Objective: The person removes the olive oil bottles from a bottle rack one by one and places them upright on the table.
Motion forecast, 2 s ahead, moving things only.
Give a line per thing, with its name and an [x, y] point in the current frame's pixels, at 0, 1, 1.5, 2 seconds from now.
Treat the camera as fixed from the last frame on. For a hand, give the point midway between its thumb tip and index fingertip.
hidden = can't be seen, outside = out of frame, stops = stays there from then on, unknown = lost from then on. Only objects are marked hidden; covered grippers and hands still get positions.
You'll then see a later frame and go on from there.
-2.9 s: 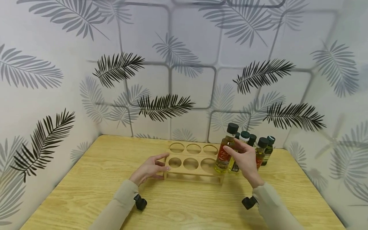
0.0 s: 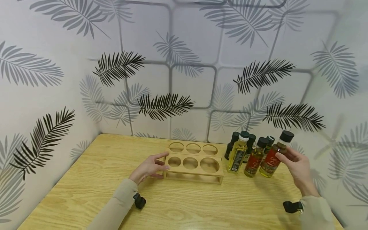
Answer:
right hand: [275, 147] [269, 152] [270, 151] [271, 150]

